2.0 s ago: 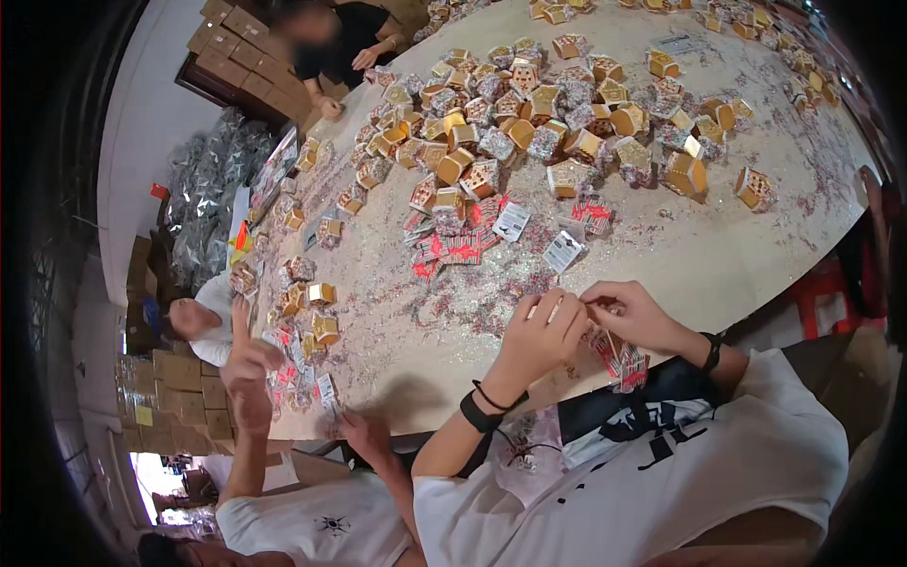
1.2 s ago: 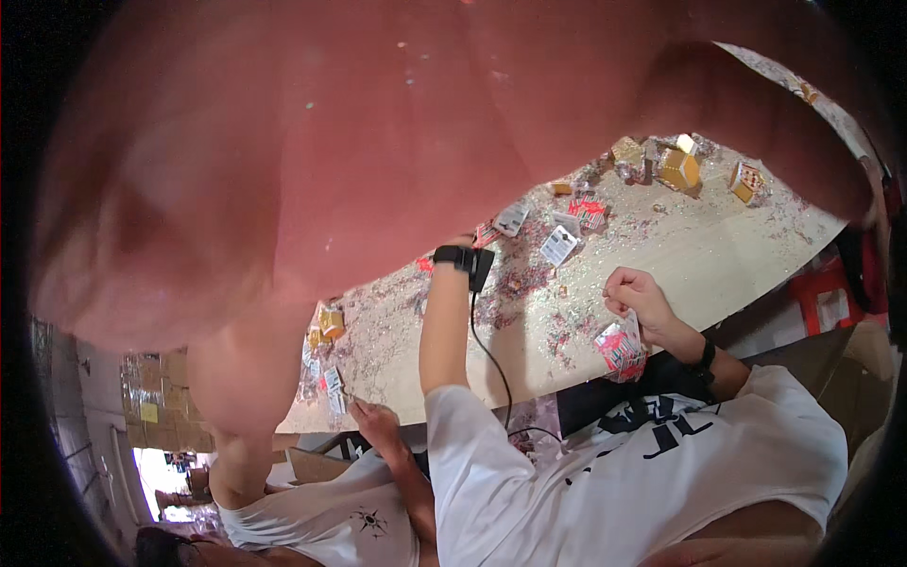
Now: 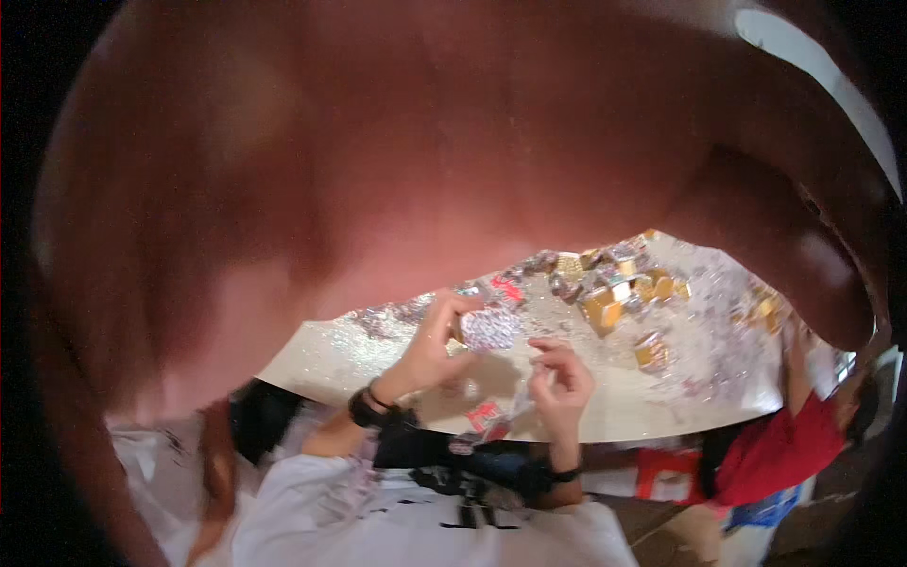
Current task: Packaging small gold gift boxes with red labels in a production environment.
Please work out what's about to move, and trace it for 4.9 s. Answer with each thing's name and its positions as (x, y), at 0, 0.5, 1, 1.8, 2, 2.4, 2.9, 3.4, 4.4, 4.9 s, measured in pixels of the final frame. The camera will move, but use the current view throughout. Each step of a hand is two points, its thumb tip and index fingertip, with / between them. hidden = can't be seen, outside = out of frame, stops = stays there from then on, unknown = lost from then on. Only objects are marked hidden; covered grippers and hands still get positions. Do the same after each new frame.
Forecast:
gold house-shaped box with glitter roof: (489, 329) (479, 384) (483, 379) (472, 407) (475, 402) (463, 414) (456, 435) (472, 454) (457, 427) (474, 428)
bunch of red and white labels: (486, 420) (485, 431) (485, 431) hidden hidden hidden hidden hidden (464, 434) (473, 443)
left hand: (475, 348)/(476, 305) (479, 393)/(477, 357) (464, 390)/(472, 356) (452, 421)/(470, 392) (454, 421)/(467, 387) (448, 426)/(453, 392) (444, 439)/(453, 411) (327, 465)/(362, 438) (254, 453)/(255, 443) (168, 296)/(165, 290)
right hand: (537, 368)/(537, 363) (513, 405)/(518, 400) (507, 405)/(512, 399) (491, 428)/(501, 419) (494, 424)/(501, 414) (485, 447)/(484, 429) (477, 440)/(483, 427) (478, 459)/(471, 416) (470, 415)/(471, 385) (488, 428)/(490, 396)

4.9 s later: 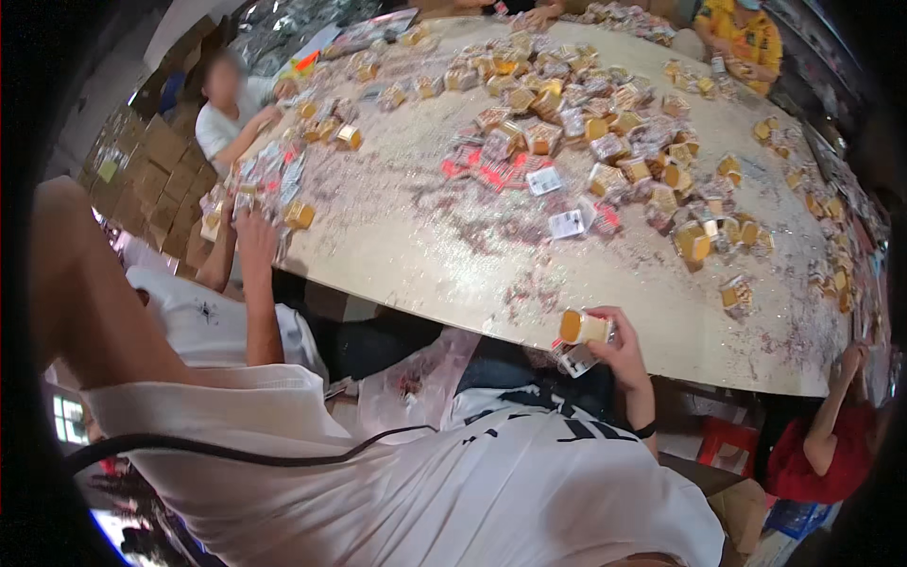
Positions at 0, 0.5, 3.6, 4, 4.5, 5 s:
gold house-shaped box with glitter roof: (584, 329) (589, 363) (624, 322) (677, 326) (633, 442) (594, 412)
bunch of red and white labels: (574, 361) (573, 378) (580, 373) (596, 389) (548, 387) (536, 405)
left hand: (275, 221)/(271, 216) (334, 282)/(335, 281) (554, 367)/(545, 327) (561, 410)/(575, 393) (553, 398)/(565, 382) (542, 417)/(563, 405)
right hand: (591, 346)/(595, 316) (586, 378)/(594, 343) (654, 321)/(601, 306) (695, 323)/(667, 301) (660, 422)/(622, 413) (581, 403)/(580, 383)

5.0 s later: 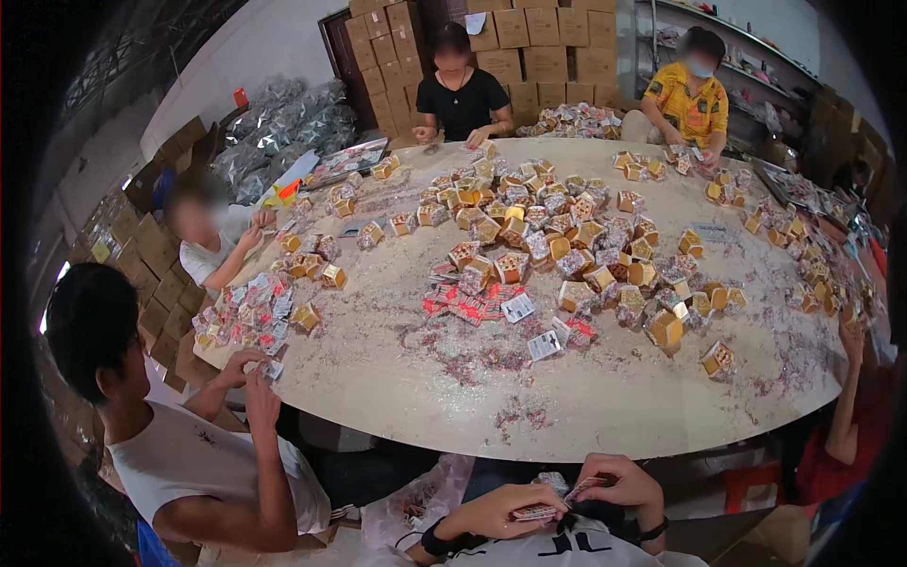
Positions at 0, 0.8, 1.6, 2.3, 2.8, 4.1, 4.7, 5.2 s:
gold house-shaped box with glitter roof: (593, 506) (518, 473) hidden hidden hidden hidden hidden hidden
bunch of red and white labels: (536, 512) hidden hidden (508, 431) (517, 425) (518, 435) (518, 440) (536, 451)
left hand: (544, 521)/(562, 507) (535, 531)/(547, 486) (522, 490)/(539, 485) (500, 431)/(497, 418) (515, 428)/(511, 410) (515, 427)/(513, 408) (520, 434)/(515, 416) (533, 444)/(534, 430)
right hand: (580, 500)/(576, 483) (548, 522)/(540, 511) (536, 430)/(532, 406) (531, 431)/(522, 415) (522, 426)/(516, 407) (525, 425)/(523, 418) (561, 410)/(565, 408) (544, 439)/(548, 436)

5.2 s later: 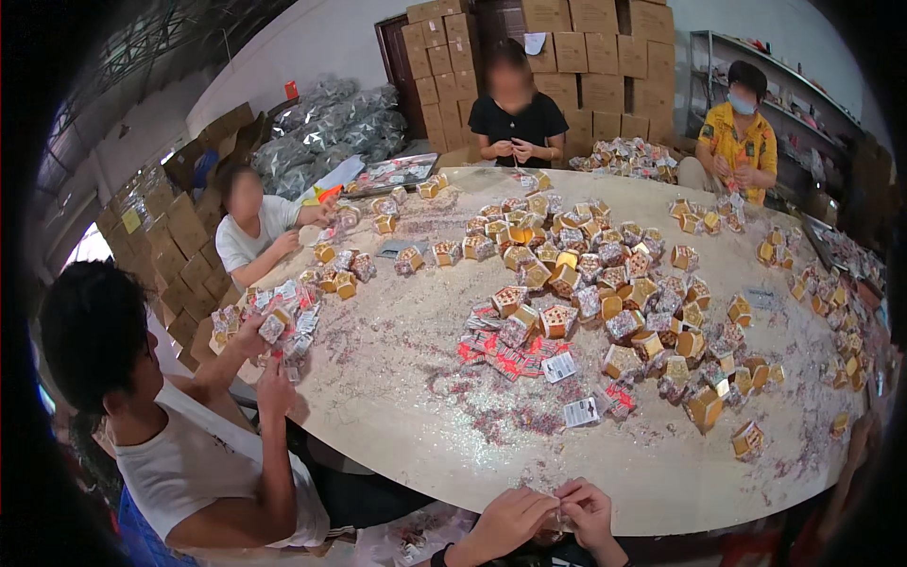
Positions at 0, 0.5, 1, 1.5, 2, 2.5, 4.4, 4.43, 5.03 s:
gold house-shaped box with glitter roof: (519, 325) (519, 325) (519, 325) (519, 325) (519, 325) (519, 325) (539, 456) (539, 455) (536, 464)
bunch of red and white labels: (553, 522) hidden hidden hidden hidden (581, 536) (559, 548) (559, 548) (555, 542)
left hand: (551, 514)/(555, 501) (547, 524)/(555, 508) (555, 543)/(574, 519) (556, 536)/(564, 529) (555, 519)/(554, 517) (564, 520)/(563, 507) (516, 448)/(542, 446) (516, 449)/(542, 447) (524, 468)/(533, 457)
right hand: (562, 507)/(566, 504) (559, 517)/(552, 518) (569, 538)/(567, 542) (573, 544)/(574, 548) (568, 522)/(565, 514) (569, 519)/(563, 519) (562, 490)/(574, 482) (562, 490)/(573, 482) (567, 504)/(576, 493)

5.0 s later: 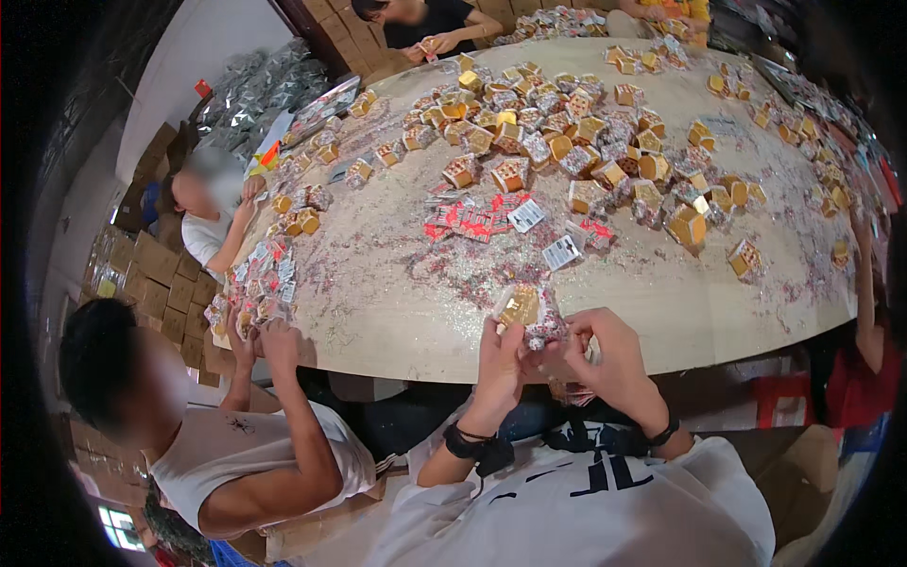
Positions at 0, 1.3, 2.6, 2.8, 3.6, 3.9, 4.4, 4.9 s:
gold house-shaped box with glitter roof: (530, 315) (560, 340) (556, 348) (557, 349) (553, 362) (556, 366) (694, 339) (755, 424)
bunch of red and white labels: (572, 391) (576, 392) (578, 395) hidden hidden hidden (608, 394) (625, 402)
left hand: (516, 318)/(524, 307) (543, 324)/(564, 330) (535, 345)/(558, 343) (534, 346)/(560, 344) (537, 362)/(555, 357) (550, 374)/(548, 357) (592, 424)/(599, 376) (620, 417)/(616, 387)
right hand: (571, 346)/(577, 331) (580, 358)/(591, 346) (579, 360)/(579, 357) (579, 365)/(584, 355) (586, 393)/(585, 382) (585, 396)/(582, 362) (695, 396)/(666, 332) (760, 445)/(760, 376)

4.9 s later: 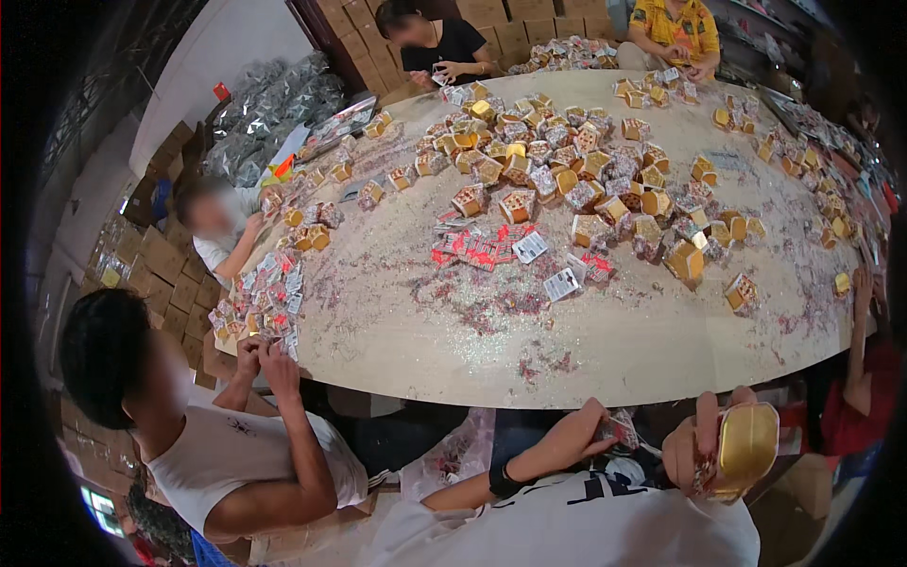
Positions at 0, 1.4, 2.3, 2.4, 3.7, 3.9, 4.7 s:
gold house-shaped box with glitter roof: (737, 451) (681, 479) hidden hidden hidden hidden hidden
bunch of red and white labels: (618, 430) (533, 501) (374, 463) (381, 443) hidden hidden (560, 429)
left hand: (612, 444)/(609, 415) (492, 529)/(500, 536) (305, 458)/(289, 424) (312, 446)/(297, 405) (575, 402)/(568, 386) (576, 400)/(562, 391) (539, 398)/(552, 422)
right hand: (744, 471)/(744, 406) (679, 441)/(665, 428) (603, 414)/(593, 406) (605, 413)/(596, 405) (579, 397)/(576, 393) (587, 397)/(585, 401) (662, 358)/(663, 370)

